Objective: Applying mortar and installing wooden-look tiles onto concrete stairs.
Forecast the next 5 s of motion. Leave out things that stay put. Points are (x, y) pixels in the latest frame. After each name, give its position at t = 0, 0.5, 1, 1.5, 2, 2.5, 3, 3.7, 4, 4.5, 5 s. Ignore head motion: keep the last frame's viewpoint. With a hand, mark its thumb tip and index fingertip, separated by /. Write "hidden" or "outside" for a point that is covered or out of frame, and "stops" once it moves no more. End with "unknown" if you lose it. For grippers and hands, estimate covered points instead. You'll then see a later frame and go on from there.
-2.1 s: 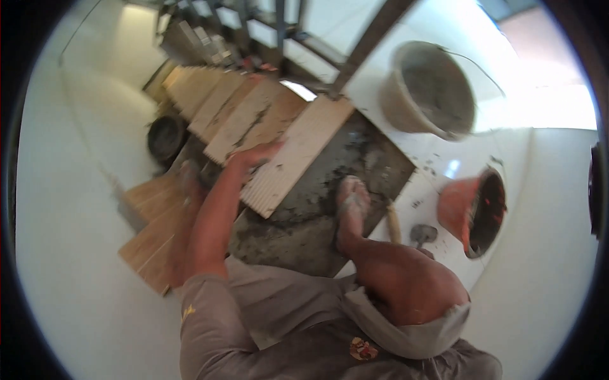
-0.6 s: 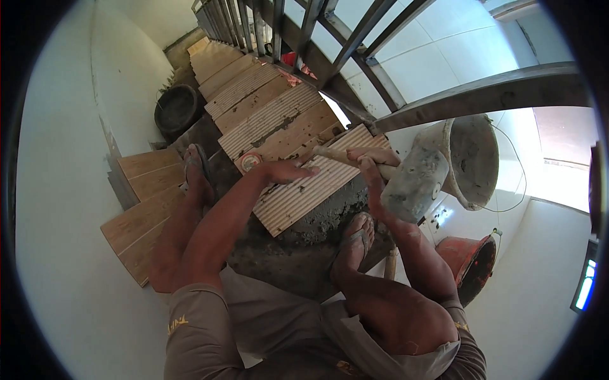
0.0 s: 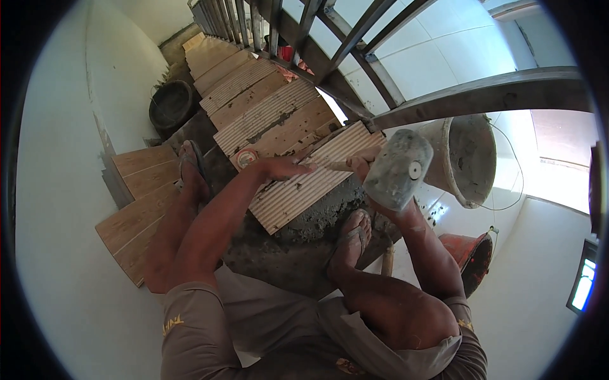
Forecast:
rubber mallet with wooden handle: (393, 170) (388, 171) (367, 219) (331, 253) (325, 267) (329, 277) (311, 281) (336, 282) (327, 275) (327, 267) (388, 217)
left hand: (320, 168)/(308, 152) (319, 169)/(308, 149) (320, 169)/(312, 148) (321, 167)/(313, 149) (319, 165)/(311, 149) (317, 165)/(309, 150) (311, 166)/(301, 156) (320, 165)/(310, 150) (317, 165)/(308, 151) (322, 164)/(311, 158) (314, 184)/(306, 151)
right hand: (358, 168)/(360, 154) (359, 171)/(355, 171) (340, 217)/(338, 210) (300, 248)/(294, 233) (295, 257)/(294, 244) (290, 264)/(290, 252) (291, 269)/(282, 255) (292, 264)/(291, 253) (293, 265)/(288, 251) (297, 256)/(295, 244) (368, 205)/(371, 190)

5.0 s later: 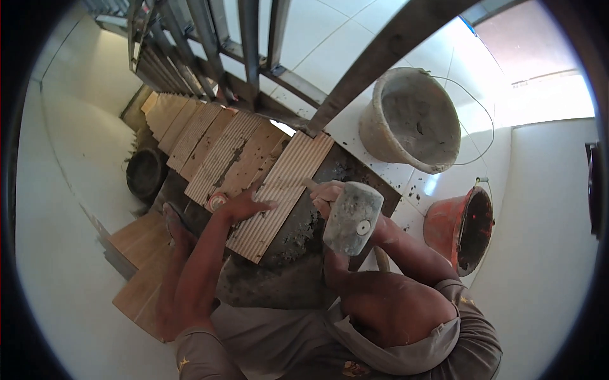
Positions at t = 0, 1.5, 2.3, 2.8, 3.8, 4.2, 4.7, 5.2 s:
rubber mallet with wooden handle: (350, 216) (342, 203) (332, 235) (344, 222) (334, 213) (374, 196) (238, 147) (263, 148)
right hand: (323, 212)/(319, 197) (319, 202)/(315, 193) (304, 226)/(297, 211) (298, 211)/(298, 208) (302, 224)/(300, 210) (338, 210)/(338, 200) (256, 145)/(254, 135) (276, 142)/(279, 140)

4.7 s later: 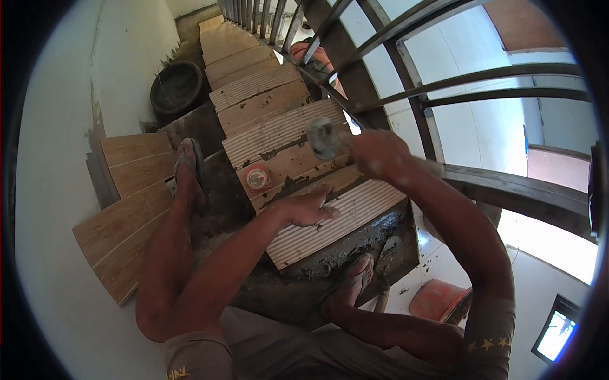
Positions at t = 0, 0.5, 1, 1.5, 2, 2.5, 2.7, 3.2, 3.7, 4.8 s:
rubber mallet with wooden handle: (333, 142) (348, 156) (364, 142) (427, 289) (404, 305) (398, 289) (416, 303) (411, 302) (403, 289) (384, 305)
left hand: (343, 214)/(327, 184) (339, 215)/(327, 187) (336, 212)/(328, 192) (317, 223)/(301, 198) (323, 215)/(308, 197) (319, 216)/(307, 196) (323, 213)/(310, 195) (319, 210)/(303, 201) (330, 205)/(320, 197) (316, 206)/(304, 195)
right hand: (356, 155)/(355, 142) (365, 161)/(366, 160) (391, 171)/(394, 167) (400, 282)/(401, 268) (375, 282)/(382, 271) (375, 268)/(376, 260) (380, 275)/(386, 264) (374, 285)/(377, 270) (379, 270)/(377, 265) (364, 276)/(371, 267)

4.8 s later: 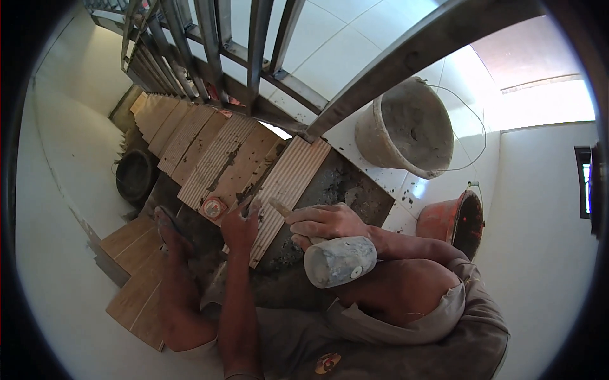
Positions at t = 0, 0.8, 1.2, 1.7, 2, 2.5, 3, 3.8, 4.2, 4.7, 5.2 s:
rubber mallet with wooden handle: (335, 258) (346, 252) (337, 246) (314, 257) (313, 264) (317, 262) (315, 264) (311, 262) (318, 257) (327, 253) (325, 227)
left hand: (257, 205)/(248, 201) (260, 197)/(257, 203) (266, 194)/(262, 198) (264, 200)/(261, 203) (266, 203)/(260, 203) (256, 196)/(259, 206) (250, 193)/(259, 207) (250, 190)/(262, 212) (253, 190)/(262, 213) (242, 194)/(254, 214) (243, 189)/(251, 209)
right hand: (300, 241)/(296, 230) (307, 245)/(299, 237) (306, 240)/(299, 225) (294, 250)/(281, 238) (292, 262)/(278, 251) (293, 260)/(280, 249) (291, 255)/(276, 251) (288, 259)/(269, 252) (288, 257)/(272, 250) (289, 248)/(276, 241) (289, 224)/(278, 219)

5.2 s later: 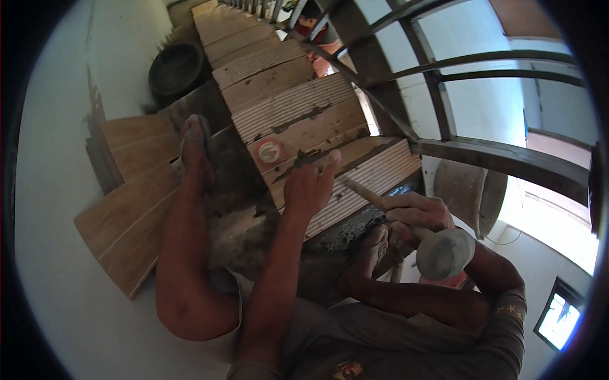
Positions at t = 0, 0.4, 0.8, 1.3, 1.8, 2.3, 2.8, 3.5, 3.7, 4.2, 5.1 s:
rubber mallet with wooden handle: (437, 247) (436, 241) (441, 229) (444, 213) (447, 220) (475, 186) (311, 82) (344, 114) (329, 84) (359, 126) (363, 124)
left hand: (334, 158)/(314, 179) (346, 164)/(325, 184) (350, 164)/(330, 183) (350, 165)/(328, 182) (349, 166)/(327, 184) (342, 185)/(324, 177) (339, 189)/(325, 177) (341, 187)/(327, 176) (338, 189)/(324, 177) (342, 186)/(326, 173) (374, 188)/(355, 159)
right hand: (394, 226)/(391, 218) (393, 227)/(388, 220) (398, 217)/(390, 215) (401, 209)/(393, 207) (405, 211)/(396, 208) (419, 165)/(412, 158) (333, 85)/(338, 79) (354, 117)/(353, 116) (359, 101)/(357, 97) (377, 129)/(377, 127) (382, 127)/(383, 127)

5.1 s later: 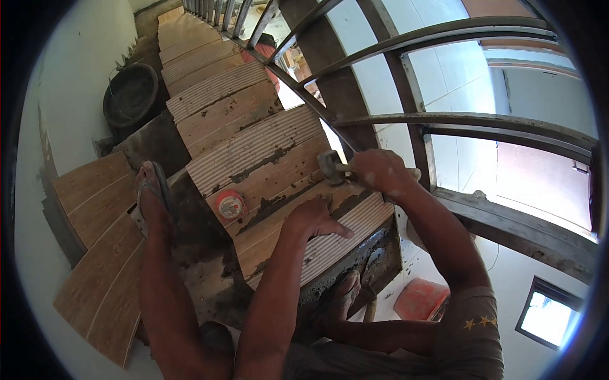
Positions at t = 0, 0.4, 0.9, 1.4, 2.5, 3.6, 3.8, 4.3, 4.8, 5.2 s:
rubber mallet with wooden handle: (337, 168) (331, 140) (330, 147) (332, 147) (334, 171) (340, 157) (339, 157) (338, 175) (318, 179) (330, 171)
left hand: (349, 241)/(327, 202) (350, 237)/(329, 201) (352, 235)/(327, 203) (353, 235)/(325, 198) (361, 235)/(326, 198) (363, 227)/(327, 197) (362, 227)/(327, 196) (366, 224)/(335, 205) (358, 243)/(321, 228) (344, 235)/(315, 226)
right hand: (359, 173)/(359, 171) (367, 162)/(361, 157) (372, 171)/(365, 161) (369, 172)/(363, 164) (373, 182)/(365, 175) (378, 175)/(371, 168) (379, 173)/(366, 159) (373, 184)/(370, 182) (361, 188)/(360, 185) (375, 195)/(370, 184)

